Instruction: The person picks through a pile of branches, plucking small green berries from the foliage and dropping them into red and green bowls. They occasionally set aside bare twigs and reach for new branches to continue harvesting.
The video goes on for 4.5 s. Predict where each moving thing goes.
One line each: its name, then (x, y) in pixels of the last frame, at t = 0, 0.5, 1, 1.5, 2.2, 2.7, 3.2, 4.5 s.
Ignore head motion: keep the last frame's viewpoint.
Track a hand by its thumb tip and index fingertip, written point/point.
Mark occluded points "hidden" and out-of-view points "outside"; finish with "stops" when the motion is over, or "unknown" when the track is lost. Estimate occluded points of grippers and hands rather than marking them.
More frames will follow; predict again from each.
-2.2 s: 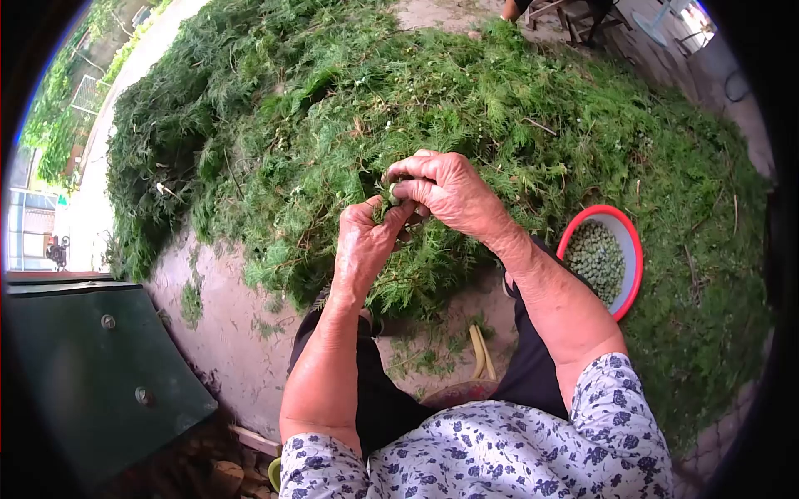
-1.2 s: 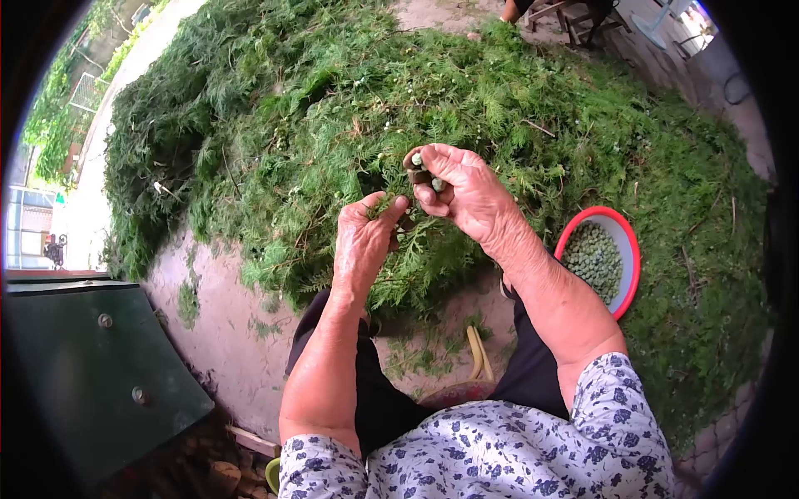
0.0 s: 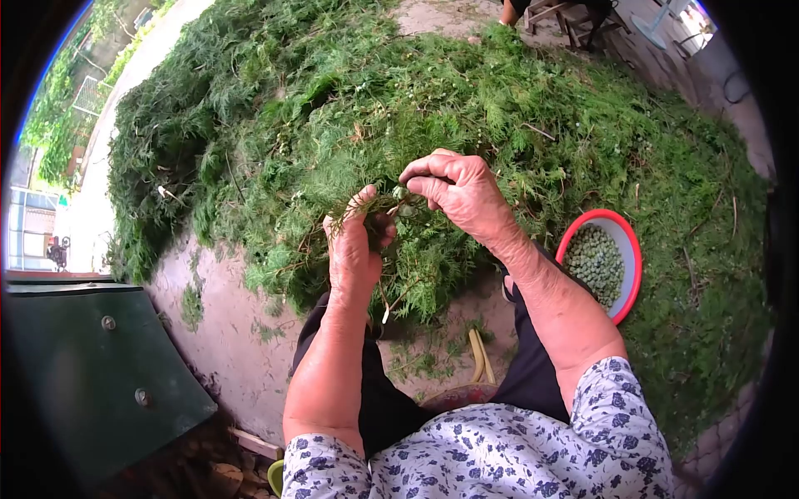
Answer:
forked green cypress branch: (377, 206) (385, 195) (391, 187) (397, 193) (412, 203) (385, 189) (404, 186) (451, 323)
left hand: (366, 189)/(374, 200) (369, 189)/(386, 193) (387, 203)/(385, 201) (389, 208)/(385, 210) (398, 212)/(401, 213) (377, 190)/(379, 189) (394, 196)/(399, 198) (439, 375)/(457, 378)
right hand: (409, 180)/(404, 171) (415, 178)/(405, 174) (404, 186)/(404, 185) (421, 182)/(417, 187) (404, 205)/(391, 187) (425, 179)/(429, 180) (421, 203)/(423, 199) (526, 307)/(514, 313)

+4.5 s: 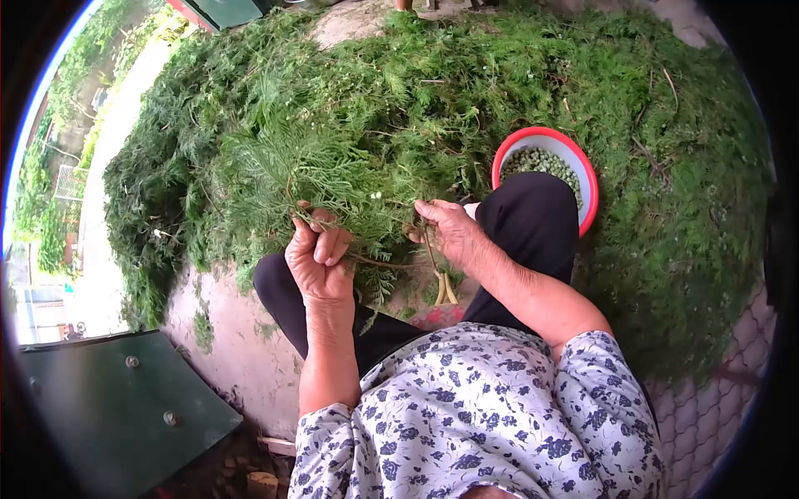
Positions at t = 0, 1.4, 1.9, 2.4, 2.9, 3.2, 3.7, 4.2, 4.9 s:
forked green cypress branch: (327, 206) (344, 264) (359, 263) (367, 259) (366, 260) (379, 250) (394, 235) (388, 220) (389, 219)
left hand: (298, 220)/(311, 221) (398, 254)/(395, 248) (406, 256)/(406, 249) (395, 248)/(397, 244) (406, 245)/(408, 245) (366, 249)/(376, 246) (365, 254)/(374, 248) (361, 229)/(343, 217) (343, 200)/(357, 199)
right hand: (417, 198)/(415, 211) (394, 255)/(385, 229) (403, 231)/(404, 238) (453, 185)/(445, 189) (436, 203)/(430, 210) (554, 157)/(558, 142) (434, 218)/(441, 234) (410, 211)/(409, 198) (400, 229)/(386, 219)

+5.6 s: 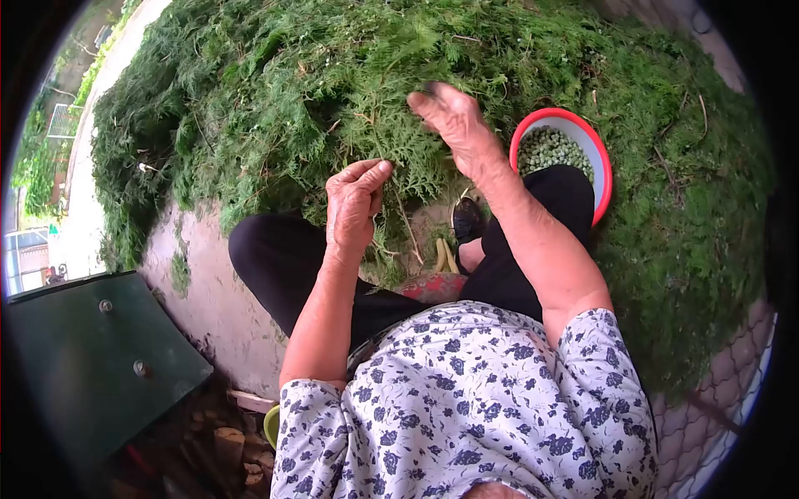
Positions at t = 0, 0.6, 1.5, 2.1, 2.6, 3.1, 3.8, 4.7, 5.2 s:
forked green cypress branch: (390, 156) (337, 162) (267, 127) (146, 147) hidden hidden hidden hidden hidden
left hand: (392, 167)/(393, 167) (240, 141)/(251, 137) (291, 160)/(279, 151) (156, 185)/(163, 179) (173, 161)/(213, 129) (254, 114)/(275, 112) (298, 98)/(310, 100) (333, 111)/(342, 116) (349, 115)/(355, 120)
right hand: (414, 95)/(418, 95) (405, 117)/(399, 121) (318, 99)/(319, 105) (148, 98)/(154, 93) (248, 119)/(241, 137) (487, 93)/(489, 100) (487, 203)/(484, 204) (496, 196)/(498, 193) (507, 237)/(512, 238)

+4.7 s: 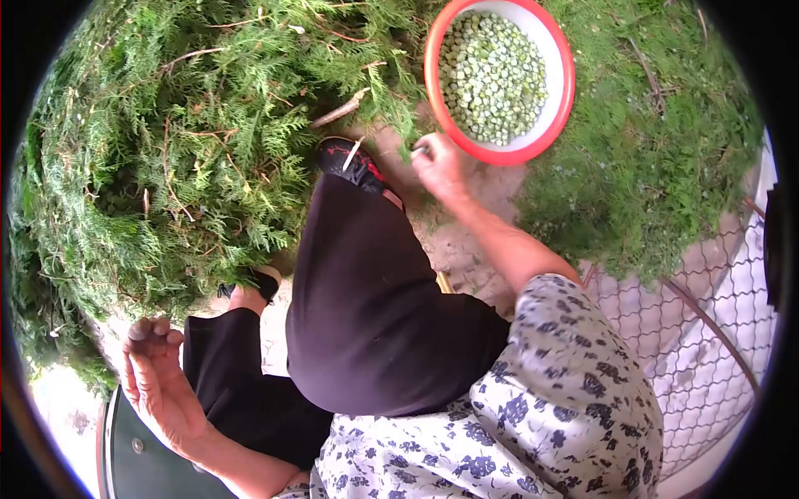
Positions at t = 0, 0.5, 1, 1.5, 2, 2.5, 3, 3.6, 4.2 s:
green cypress sprig with brown stem: hidden hidden hidden (154, 88) (154, 88) (154, 88) (86, 178) (90, 433) (71, 429)
left hand: (132, 361)/(141, 332) (146, 329)/(156, 306) (149, 376)/(158, 348) (134, 403)/(134, 370) (107, 415)/(107, 376) (86, 407)/(75, 369) (89, 412)/(79, 386) unknown
right hand: (419, 152)/(419, 145) (437, 164)/(444, 162) (492, 133)/(496, 115) (335, 153)/(326, 152) (328, 169)/(327, 160) (298, 26)/(284, 8) (117, 138)/(125, 141) (127, 430)/(129, 418) unknown

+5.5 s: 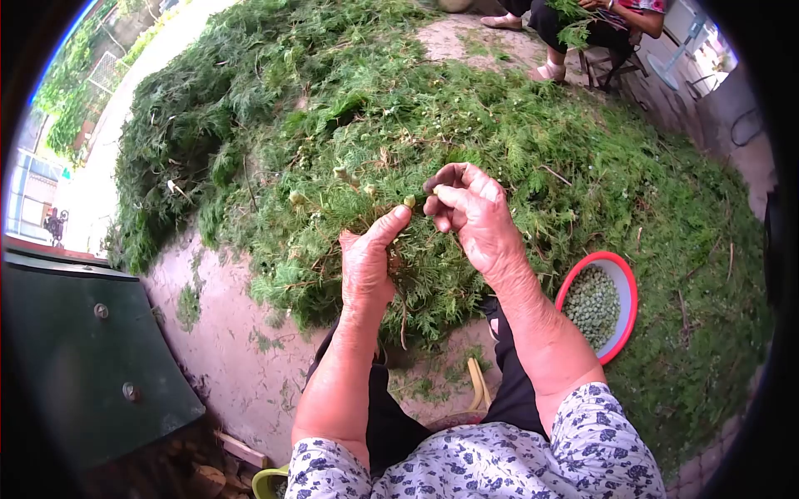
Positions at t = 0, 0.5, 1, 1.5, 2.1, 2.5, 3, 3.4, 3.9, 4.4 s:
green cypress sprig with brown stem: (368, 225) (374, 215) (394, 221) (389, 227) (393, 222) (402, 237) (363, 236) (347, 240) (342, 239) (355, 241)
left hand: (406, 213)/(399, 203) (428, 224)/(417, 206) (446, 240)/(436, 220) (424, 220)/(420, 208) (422, 219)/(422, 213) (414, 220)/(419, 218) (357, 196)/(357, 203) (331, 198)/(323, 200) (323, 199)/(315, 197) (368, 215)/(366, 210)
right hand: (440, 184)/(436, 179) (454, 173)/(445, 170) (435, 192)/(428, 193) (426, 207)/(425, 203) (423, 201)/(420, 184) (457, 175)/(440, 182) (464, 185)/(461, 193) (442, 254)/(444, 251) (437, 260)/(440, 256) (459, 229)/(454, 223)

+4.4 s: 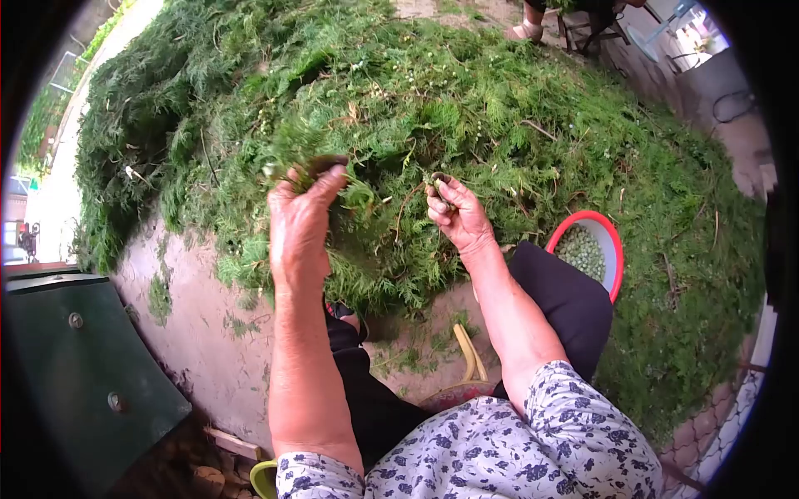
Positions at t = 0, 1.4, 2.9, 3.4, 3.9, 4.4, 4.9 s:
green cypress sprig with brown stem: (327, 200) (374, 196) (384, 329) (408, 408) (408, 438) (431, 386) hidden
left hand: (342, 166)/(339, 161) (396, 165)/(393, 168) (273, 225)/(304, 249) (272, 391)/(279, 403) (293, 433)/(310, 450) (174, 340)/(180, 337) (153, 364)/(160, 365)
right hand: (444, 184)/(438, 178) (449, 123)/(433, 125) (629, 229)/(628, 223) (599, 253)/(599, 238) (505, 389)/(499, 381) (487, 348)/(488, 335) (169, 228)/(158, 208)

